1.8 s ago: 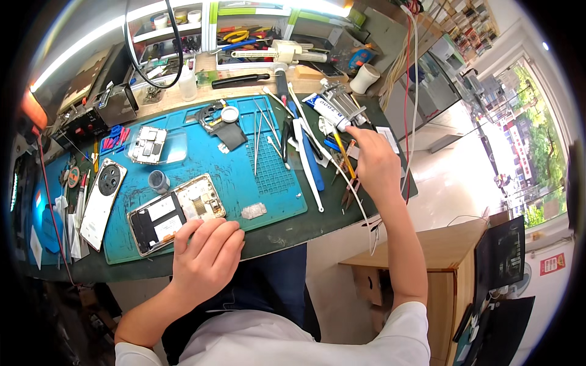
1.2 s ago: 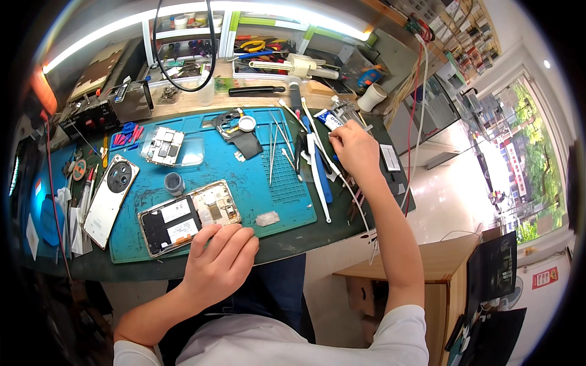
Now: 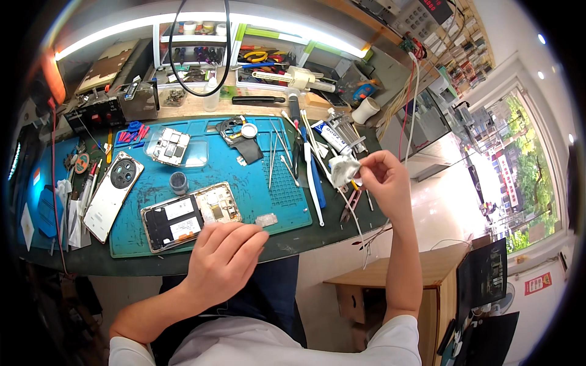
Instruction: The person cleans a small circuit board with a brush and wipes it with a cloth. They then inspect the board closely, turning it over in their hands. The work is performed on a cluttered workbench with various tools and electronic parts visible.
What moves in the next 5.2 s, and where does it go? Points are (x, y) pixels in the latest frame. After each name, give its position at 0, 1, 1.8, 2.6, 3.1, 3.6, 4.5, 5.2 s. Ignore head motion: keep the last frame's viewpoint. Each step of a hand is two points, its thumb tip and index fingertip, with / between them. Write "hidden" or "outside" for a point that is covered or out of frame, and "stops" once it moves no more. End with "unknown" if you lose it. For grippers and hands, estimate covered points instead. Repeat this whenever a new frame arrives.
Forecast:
white cleaning cloth: (343, 170) (320, 190) (306, 209) (302, 218) (303, 218) (279, 216) (269, 217) (270, 213)
translucent squeeze bottle: (211, 95) (211, 95) (279, 168) (292, 197) (278, 180) (252, 170) stops
left hand: (255, 249)/(261, 235) (232, 148)/(223, 128) (261, 176)/(282, 149) (260, 197)/(294, 180) (259, 187)/(280, 163) (247, 187)/(248, 148) (257, 265)/(252, 231) (260, 263)/(251, 230)
right hand: (358, 169)/(358, 163) (319, 197)/(318, 187) (313, 198)/(301, 192) (307, 208)/(294, 202) (307, 207)/(295, 201) (291, 224)/(285, 214) (290, 234)/(275, 218) (288, 233)/(273, 215)

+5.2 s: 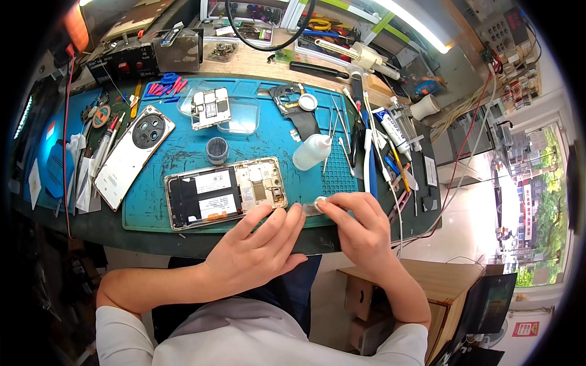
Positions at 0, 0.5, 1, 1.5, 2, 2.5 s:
white cleaning cloth: (320, 202) (317, 207) (334, 200) (314, 216) (326, 201) (326, 202)
right hand: (333, 227)/(323, 205) (337, 224)/(324, 206) (342, 206)/(333, 194) (338, 226)/(323, 213) (337, 225)/(328, 205) (343, 219)/(333, 201)

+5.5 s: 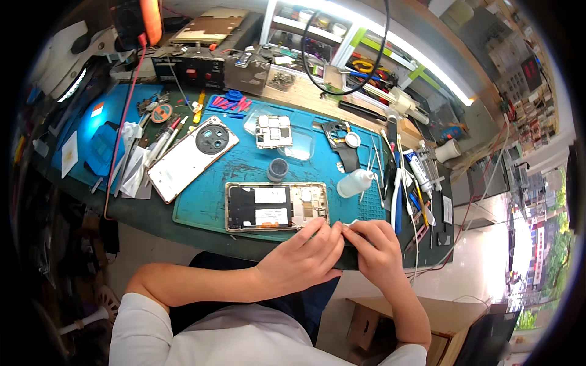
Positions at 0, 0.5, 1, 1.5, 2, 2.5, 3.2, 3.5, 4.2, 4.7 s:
white cleaning cloth: (351, 223) (357, 227) (354, 227) (370, 225) hidden hidden (411, 185) stops
translucent squeeze bottle: (354, 183) (354, 183) (354, 183) (354, 183) (355, 183) (335, 94) (330, 96) stops
small metal shield plate: hidden (345, 228) (346, 229) (348, 228) hidden hidden (342, 168) (354, 216) stops
phone circuit board: (274, 131) (274, 131) (274, 131) (274, 131) (274, 131) (274, 131) (274, 131) (274, 131) (305, 190) (338, 251)
left hand: (335, 269)/(335, 236) (334, 268)/(332, 237) (334, 269)/(332, 237) (333, 268)/(332, 237) (343, 232)/(338, 229) (345, 231)/(345, 225) (280, 130)/(289, 106) (260, 158)/(282, 107) (278, 212)/(316, 152) (323, 270)/(359, 229)
right hand: (358, 244)/(349, 228) (364, 246)/(357, 230) (361, 248)/(355, 231) (383, 235)/(375, 223) (357, 194)/(374, 162) (326, 97)/(345, 76) (345, 175)/(344, 164) (357, 216)/(358, 211) (410, 196)/(412, 192) (438, 207)/(439, 202)

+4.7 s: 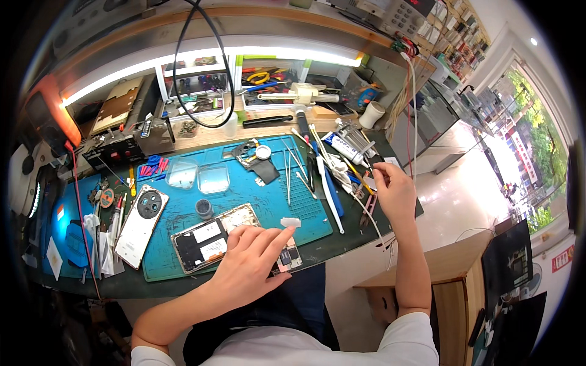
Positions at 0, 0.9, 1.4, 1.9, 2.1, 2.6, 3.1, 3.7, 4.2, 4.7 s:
phone circuit board: (287, 256) (233, 203) (234, 207) (212, 195) (193, 189) (171, 183) (164, 202) (180, 216) (190, 223) (194, 219)
yellow-handled craft knife: (357, 175) (352, 171) (270, 176) (268, 167) (311, 137) (298, 144) (244, 186) (240, 195) (236, 195) (231, 190)
left hand: (284, 277)/(293, 230) (231, 231)/(228, 159) (231, 235)/(225, 163) (220, 226)/(213, 163) (194, 211)/(200, 161) (165, 196)/(178, 160) (149, 197)/(178, 185) (171, 222)/(190, 202) (187, 242)/(195, 205) (188, 236)/(198, 202)
right hand: (377, 173)/(377, 168) (344, 180)/(339, 167) (252, 234)/(253, 193) (234, 224)/(244, 167) (293, 140)/(291, 128) (283, 138)/(282, 143) (218, 190)/(224, 188) (209, 205)/(217, 196) (199, 210)/(212, 198) (194, 207)/(209, 195)

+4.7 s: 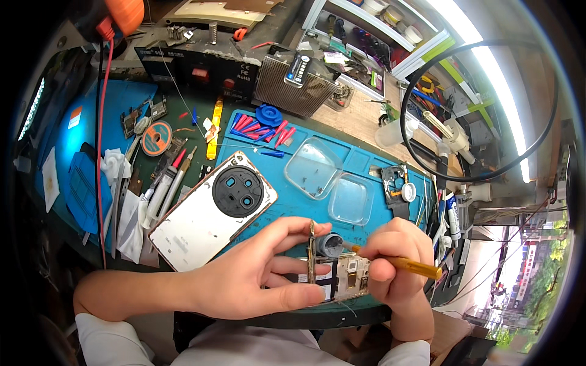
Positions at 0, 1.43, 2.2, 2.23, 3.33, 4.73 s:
phone circuit board: (311, 253) (306, 249) (299, 238) (299, 238) (318, 252) (310, 229)
yellow-handled craft knife: (394, 262) (375, 242) (420, 239) (421, 240) (425, 265) (379, 287)
left hand: (313, 298)/(321, 226) (311, 283)/(318, 226) (307, 274)/(303, 204) (306, 275)/(304, 202) (307, 301)/(325, 201) (310, 286)/(309, 173)
right hand: (345, 270)/(362, 249) (337, 243)/(351, 238) (446, 234)/(409, 232) (447, 235)/(411, 233) (432, 261)/(407, 256) (362, 290)/(375, 283)

